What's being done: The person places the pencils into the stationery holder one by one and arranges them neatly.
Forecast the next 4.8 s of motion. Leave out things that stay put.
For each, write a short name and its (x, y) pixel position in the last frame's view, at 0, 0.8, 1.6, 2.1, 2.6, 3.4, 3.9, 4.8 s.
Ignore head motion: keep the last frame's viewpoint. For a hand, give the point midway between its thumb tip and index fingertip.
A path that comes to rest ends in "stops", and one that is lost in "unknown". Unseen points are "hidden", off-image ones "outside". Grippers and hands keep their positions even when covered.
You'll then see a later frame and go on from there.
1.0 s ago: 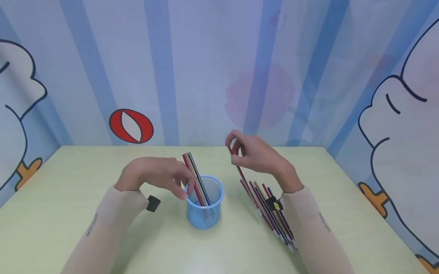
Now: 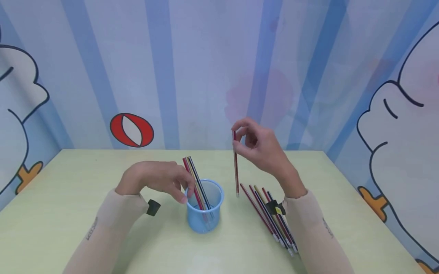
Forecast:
red striped pencil: (236, 164) (234, 155) (231, 154) (225, 161) (215, 178) (207, 188) (204, 188) (203, 186)
right hand: (233, 139) (238, 131) (240, 129) (230, 135) (213, 149) (201, 160) (199, 160) (204, 158)

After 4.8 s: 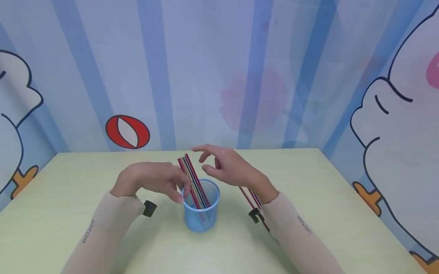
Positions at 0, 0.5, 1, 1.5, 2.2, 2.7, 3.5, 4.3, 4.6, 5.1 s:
red striped pencil: (253, 206) (253, 206) (253, 206) (253, 206) (253, 206) (253, 206) (252, 214) (245, 199) (240, 187) (232, 173)
right hand: (200, 158) (215, 159) (225, 168) (230, 178) (230, 187) (230, 188) (234, 184) (226, 172) (226, 160) (223, 148)

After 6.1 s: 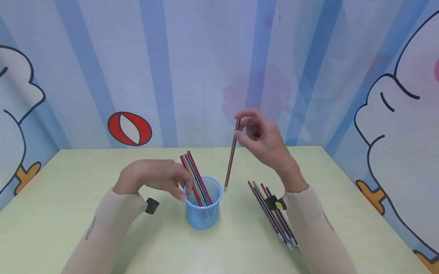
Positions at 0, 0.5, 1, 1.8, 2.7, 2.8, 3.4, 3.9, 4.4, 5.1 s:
red striped pencil: (232, 155) (232, 151) (218, 168) (206, 184) (199, 187) stops
right hand: (234, 129) (238, 125) (216, 141) (199, 158) (195, 163) (195, 163) (201, 157) (216, 161) (228, 167) (239, 178)

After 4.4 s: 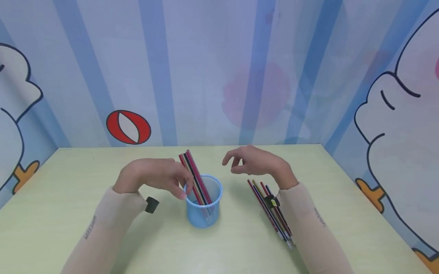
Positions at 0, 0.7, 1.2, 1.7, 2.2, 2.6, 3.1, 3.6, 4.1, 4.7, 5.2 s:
red striped pencil: (265, 210) (265, 210) (265, 210) (265, 210) (265, 210) (265, 210) (265, 210) (260, 208) (257, 207) (251, 195) (245, 182)
right hand: (228, 166) (239, 177) (238, 182) (240, 182) (242, 177) (243, 178) (243, 179) (238, 179) (235, 179) (230, 164) (230, 153)

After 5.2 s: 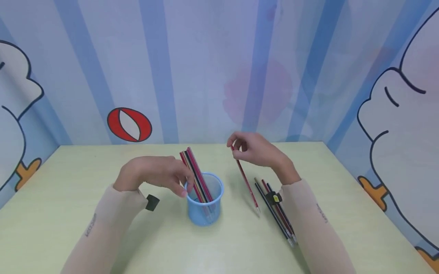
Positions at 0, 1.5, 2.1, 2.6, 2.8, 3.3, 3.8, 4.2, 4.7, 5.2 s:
red striped pencil: (246, 180) (234, 153) (229, 151) (214, 172) (207, 178) (201, 184) stops
right hand: (230, 151) (239, 122) (239, 121) (211, 142) (203, 150) (194, 156) (191, 158) (192, 159) (204, 153) (225, 163)

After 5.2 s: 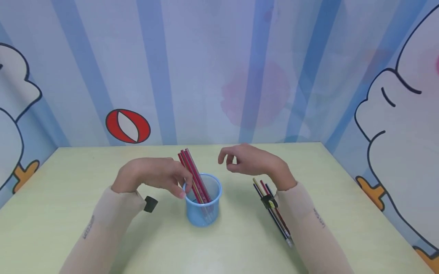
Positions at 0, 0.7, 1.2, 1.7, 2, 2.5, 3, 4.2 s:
dark blue striped pencil: (272, 215) (272, 215) (272, 215) (272, 215) (271, 215) (268, 214) (262, 210) (239, 179)
right hand: (224, 164) (239, 170) (244, 175) (249, 179) (248, 182) (245, 182) (238, 177) (230, 147)

